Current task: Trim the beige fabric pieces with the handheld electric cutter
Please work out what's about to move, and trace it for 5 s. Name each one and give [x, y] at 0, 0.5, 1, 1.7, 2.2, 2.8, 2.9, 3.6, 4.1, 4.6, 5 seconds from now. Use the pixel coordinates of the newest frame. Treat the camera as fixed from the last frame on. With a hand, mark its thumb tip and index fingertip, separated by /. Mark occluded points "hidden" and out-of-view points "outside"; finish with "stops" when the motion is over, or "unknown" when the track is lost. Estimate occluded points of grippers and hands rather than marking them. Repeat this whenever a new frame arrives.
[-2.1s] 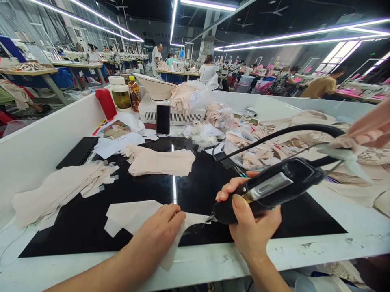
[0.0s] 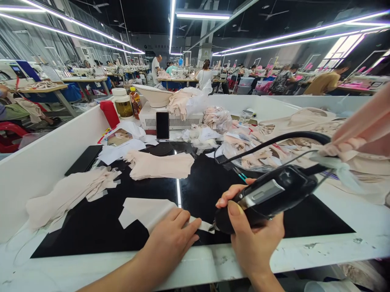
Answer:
black handheld electric cutter: [265, 197] [251, 188] [260, 192] [264, 194] [266, 198] [245, 182] [245, 183] [245, 184] [250, 185] [241, 181] [233, 181]
left hand: [193, 235]/[199, 226] [192, 234]/[201, 224] [192, 239]/[199, 230] [193, 240]/[201, 227] [195, 247]/[201, 232] [199, 248]/[203, 231] [199, 248]/[203, 231] [197, 246]/[200, 231] [196, 244]/[200, 231] stops
right hand: [225, 197]/[246, 187] [217, 190]/[235, 188] [222, 194]/[245, 181] [224, 196]/[246, 184] [228, 197]/[247, 185] [214, 186]/[231, 173] [215, 188]/[231, 174] [213, 188]/[229, 174] [216, 191]/[232, 175] [210, 187]/[227, 173] [205, 186]/[221, 172]

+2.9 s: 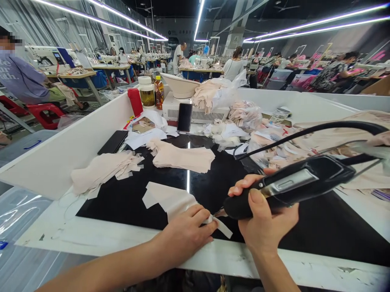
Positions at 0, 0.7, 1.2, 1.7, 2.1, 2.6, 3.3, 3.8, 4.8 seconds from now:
black handheld electric cutter: [286, 186] [286, 187] [294, 188] [281, 183] [270, 181] [276, 188] [273, 183] [264, 180] [247, 174]
left hand: [213, 239]/[220, 224] [212, 236]/[217, 224] [212, 235]/[217, 224] [212, 232]/[217, 224] [211, 234]/[217, 224] [204, 225]/[207, 219] [201, 235]/[207, 222] stops
right hand: [247, 185]/[267, 174] [245, 186]/[264, 174] [249, 189]/[268, 176] [242, 183]/[262, 172] [234, 182]/[254, 170] [234, 189]/[258, 177] [235, 184]/[256, 173] [230, 179]/[248, 168] [217, 176]/[234, 169]

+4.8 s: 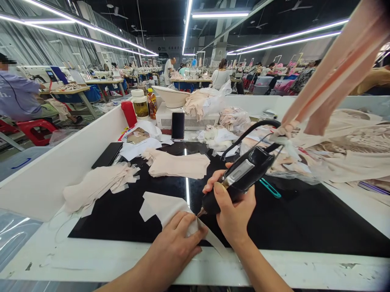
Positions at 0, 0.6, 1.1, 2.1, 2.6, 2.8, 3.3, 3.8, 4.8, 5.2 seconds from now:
black handheld electric cutter: [239, 178] [237, 178] [249, 180] [246, 181] [236, 184] [235, 181] [261, 181] [293, 201] [288, 199] [273, 193]
thin beige fabric piece: [171, 212] [171, 212] [171, 213] [171, 212] [167, 213] [159, 207] [165, 197] [161, 198] [178, 221] [180, 223]
left hand: [200, 247]/[207, 230] [200, 249]/[206, 230] [201, 250]/[206, 230] [200, 251]/[205, 230] [198, 246]/[205, 232] [190, 236]/[201, 228] [195, 220]/[202, 208] [187, 208]/[197, 200] [198, 216]/[196, 214] [213, 236]/[216, 244]
right hand: [212, 181]/[227, 173] [210, 181]/[226, 170] [218, 184]/[234, 172] [215, 184]/[231, 172] [211, 183]/[227, 176] [210, 181]/[223, 175] [235, 182]/[246, 180] [263, 200]/[277, 196] [261, 196]/[269, 188] [249, 189]/[260, 186]

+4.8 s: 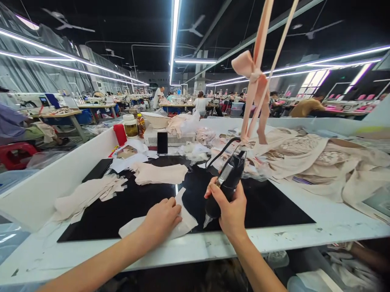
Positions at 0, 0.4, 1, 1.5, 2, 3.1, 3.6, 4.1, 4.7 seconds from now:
black handheld electric cutter: [225, 183] [218, 182] [223, 183] [221, 184] [223, 183] [210, 185] [238, 183] [245, 182] [242, 184]
thin beige fabric piece: [161, 223] [162, 223] [158, 224] [157, 224] [157, 222] hidden [174, 213] [175, 218] [176, 218]
left hand: [178, 217]/[177, 216] [189, 230]/[192, 236] [195, 231]/[199, 231] [194, 232]/[198, 232] [192, 232]/[198, 227] unknown
right hand: [209, 184]/[217, 180] [204, 181]/[213, 180] [206, 184]/[216, 178] [204, 186]/[215, 177] [204, 187]/[216, 177] [190, 186]/[204, 183] [216, 183]/[228, 178] [222, 187]/[233, 177] [219, 187]/[230, 179]

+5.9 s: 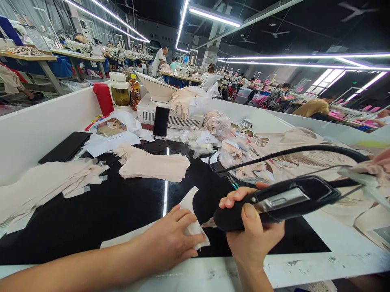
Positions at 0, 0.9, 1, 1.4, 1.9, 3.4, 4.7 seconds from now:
black handheld electric cutter: [275, 203] [270, 214] [271, 213] [270, 213] [266, 204] [254, 205] [256, 196]
thin beige fabric piece: [171, 227] [177, 244] [177, 247] [177, 253] [175, 257] [165, 255] [165, 256]
left hand: [199, 255]/[206, 241] [203, 256]/[197, 244] [203, 251]/[196, 244] [192, 243]/[193, 237] [192, 245]/[196, 237] [186, 228]/[192, 227] [187, 243]/[194, 232]
right hand: [240, 198]/[257, 188] [235, 208]/[251, 196] [234, 209]/[251, 197] [234, 208]/[251, 196] [233, 200]/[250, 189] [223, 201]/[241, 190] [224, 191]/[241, 183]

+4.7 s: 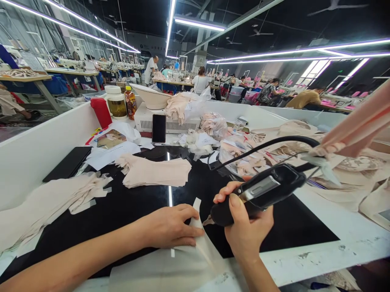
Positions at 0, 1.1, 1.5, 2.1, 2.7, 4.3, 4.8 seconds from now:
black handheld electric cutter: [258, 193] [223, 179] [229, 183] [248, 188] [244, 183] [235, 160] [235, 160]
thin beige fabric piece: [177, 264] [184, 247] [187, 242] [177, 259] [179, 259] hidden hidden
right hand: [227, 191]/[243, 182] [200, 184]/[216, 180] [204, 185]/[219, 182] [220, 188]/[236, 179] [220, 182]/[234, 174] [244, 216]/[234, 208] unknown

